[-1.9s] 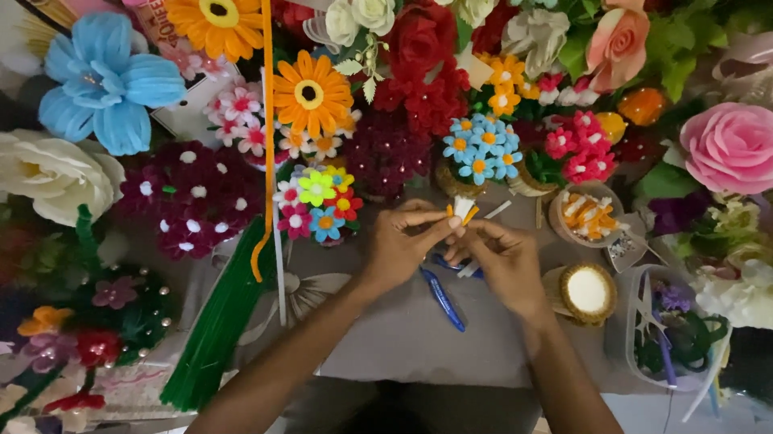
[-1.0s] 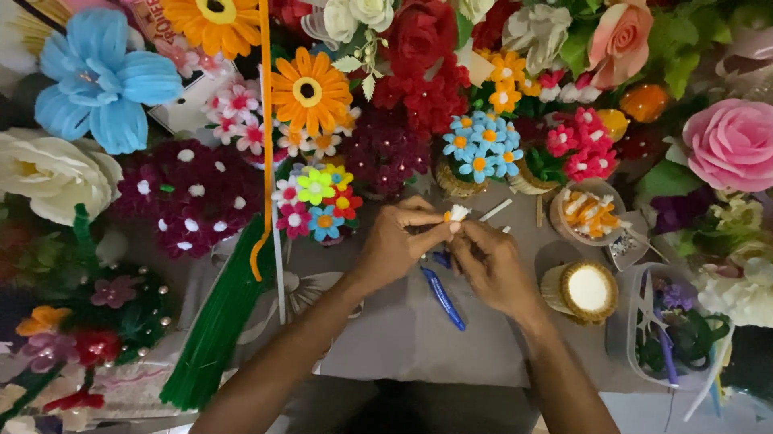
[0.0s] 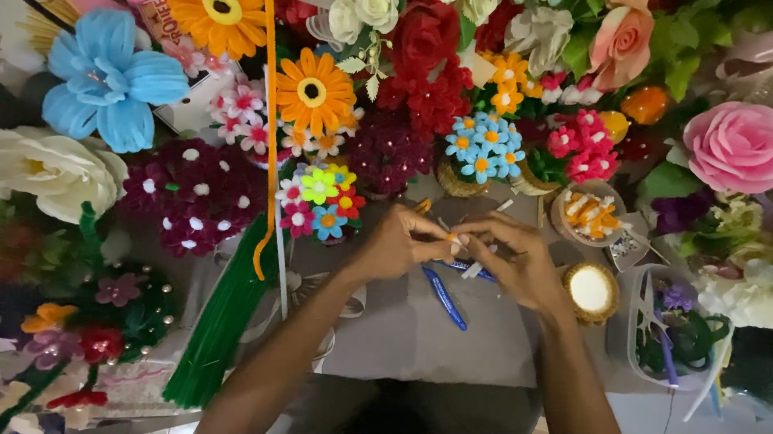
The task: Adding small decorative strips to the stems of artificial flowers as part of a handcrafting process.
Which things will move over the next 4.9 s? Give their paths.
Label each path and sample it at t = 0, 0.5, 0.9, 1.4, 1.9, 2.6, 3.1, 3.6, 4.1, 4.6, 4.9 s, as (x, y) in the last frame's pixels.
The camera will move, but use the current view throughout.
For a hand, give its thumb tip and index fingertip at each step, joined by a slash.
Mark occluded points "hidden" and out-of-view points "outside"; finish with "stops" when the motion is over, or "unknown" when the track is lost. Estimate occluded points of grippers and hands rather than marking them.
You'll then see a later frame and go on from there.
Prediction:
orange and white pipe-cleaner petal: (454, 239) (456, 242) (453, 248) (451, 240) (458, 230) (465, 214) (463, 216) (462, 217) (457, 231) (455, 236) (457, 219)
left hand: (456, 255)/(463, 249) (450, 251)/(456, 248) (449, 260)/(454, 255) (450, 247)/(456, 248) (458, 231)/(453, 240) (455, 219)/(459, 200) (454, 212)/(456, 199) (450, 210)/(454, 199) (452, 231)/(452, 235) (450, 235)/(449, 247) (450, 222)/(448, 231)
right hand: (460, 242)/(455, 234) (460, 260)/(453, 233) (459, 262)/(449, 242) (465, 253)/(453, 240) (460, 241)/(452, 232) (483, 228)/(480, 222) (477, 228)/(474, 221) (476, 230)/(472, 223) (458, 238)/(453, 234) (458, 240)/(453, 235) (469, 229)/(472, 220)

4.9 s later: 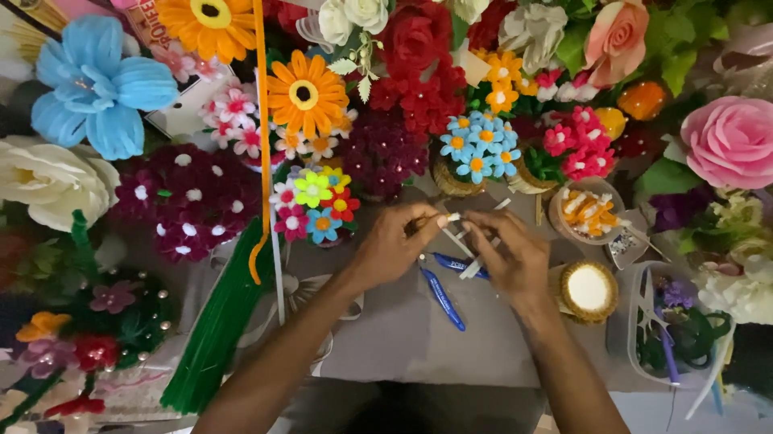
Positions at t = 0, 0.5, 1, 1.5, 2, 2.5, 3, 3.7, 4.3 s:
orange and white pipe-cleaner petal: (451, 218) (450, 218) (450, 221) (454, 216) (460, 243) (448, 268) (442, 251) (449, 229) (453, 231)
left hand: (444, 221)/(442, 230) (443, 219)/(446, 229) (445, 220)/(446, 231) (443, 214)/(448, 226) (454, 244)/(454, 254) (445, 269)/(440, 279) (445, 255)/(428, 270) (444, 231)/(446, 242) (444, 226)/(445, 241)
right hand: (463, 228)/(466, 219) (454, 229)/(455, 220) (455, 230)/(459, 228) (456, 230)/(455, 228) (460, 246)/(460, 244) (451, 265)/(451, 267) (449, 254)/(464, 264) (462, 232)/(457, 231) (457, 232)/(452, 229)

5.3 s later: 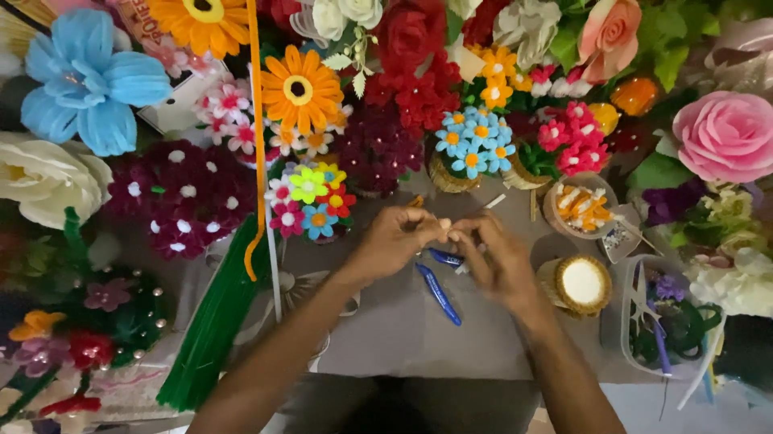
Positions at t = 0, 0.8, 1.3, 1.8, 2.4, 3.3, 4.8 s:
orange and white pipe-cleaner petal: (448, 228) (461, 217) (458, 222) (461, 223) (462, 223) (466, 229) (458, 225)
left hand: (448, 226)/(447, 236) (453, 219)/(453, 213) (453, 227)/(453, 222) (453, 228)/(451, 226) (455, 220)/(455, 223) (466, 230)/(467, 233) (452, 220)/(453, 231)
right hand: (452, 237)/(449, 229) (448, 236)/(453, 237) (470, 221)/(463, 220) (473, 219)/(465, 221) (476, 222)/(467, 222) (473, 223)/(470, 222) (472, 219)/(465, 230)

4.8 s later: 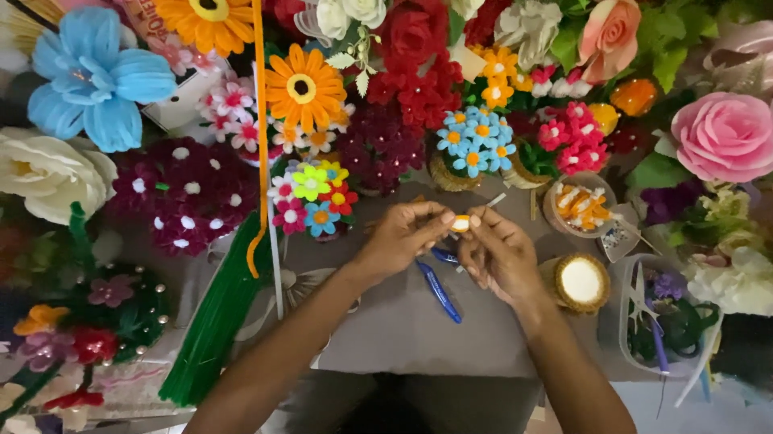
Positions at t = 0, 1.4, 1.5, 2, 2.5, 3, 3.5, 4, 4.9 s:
left hand: (453, 218)/(454, 229) (454, 216)/(453, 231) (455, 218)/(454, 232) (455, 217)/(455, 228) (454, 212)/(457, 221) (454, 205)/(453, 217) (447, 210)/(454, 212) (454, 214)/(453, 222) (454, 216)/(456, 219)

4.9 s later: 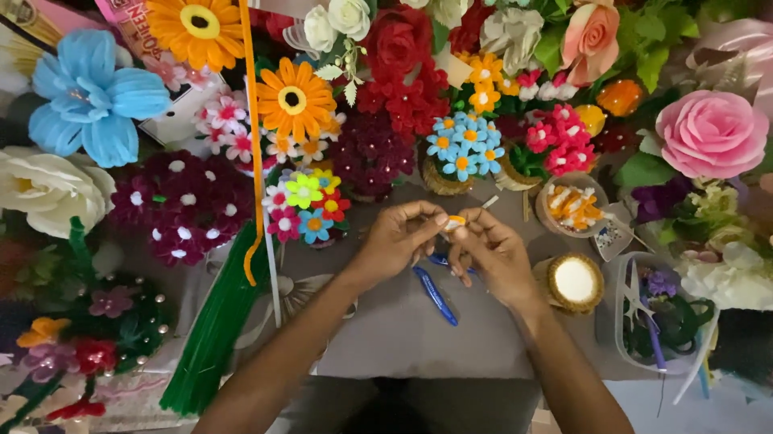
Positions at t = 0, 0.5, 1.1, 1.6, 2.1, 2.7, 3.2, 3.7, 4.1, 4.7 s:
orange and white pipe-cleaner petal: (454, 222) (453, 229) (572, 207) hidden hidden hidden hidden hidden hidden hidden
short orange pipe-cleaner strip: hidden hidden hidden hidden (409, 206) (446, 214) (443, 222) (444, 228) stops
left hand: (445, 219)/(448, 222) (448, 222)/(449, 231) (434, 214)/(434, 215) (424, 227)/(425, 220) (402, 221)/(402, 221) (444, 222)/(444, 217) (438, 224)/(442, 220) (438, 228)/(440, 229) stops
right hand: (459, 231)/(453, 226) (452, 237)/(450, 235) (573, 211)/(581, 212) (471, 252)/(477, 236) (445, 241)/(448, 232) (447, 232)/(450, 214) (457, 230)/(455, 222) (456, 234)/(457, 234) (453, 234)/(450, 230) (455, 241)/(458, 236)

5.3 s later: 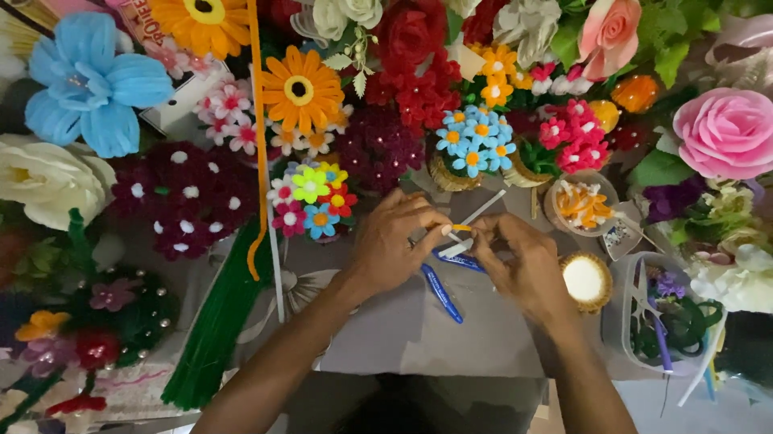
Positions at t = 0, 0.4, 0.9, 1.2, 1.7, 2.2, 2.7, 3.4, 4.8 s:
short orange pipe-cleaner strip: (461, 228) (464, 226) (452, 252) stops
short white pipe-cleaner strip: (483, 209) (483, 209) (483, 209) (458, 218) (445, 233) (420, 221) (422, 221) (430, 216) (419, 225)
left hand: (446, 227)/(445, 230) (440, 228)/(440, 228) (432, 248)/(431, 249) (439, 236)/(442, 231) (448, 212)/(446, 205) (437, 200)/(440, 199) (449, 213)/(452, 209) (449, 224)/(453, 218) (449, 229)/(450, 223)
right hand: (475, 230)/(473, 229) (482, 236)/(487, 237) (463, 238)/(471, 230) (480, 236)/(476, 219) (448, 227)/(447, 218) (466, 247)/(465, 240) (451, 225)/(461, 202) (453, 219)/(465, 199) (454, 228)/(454, 219)

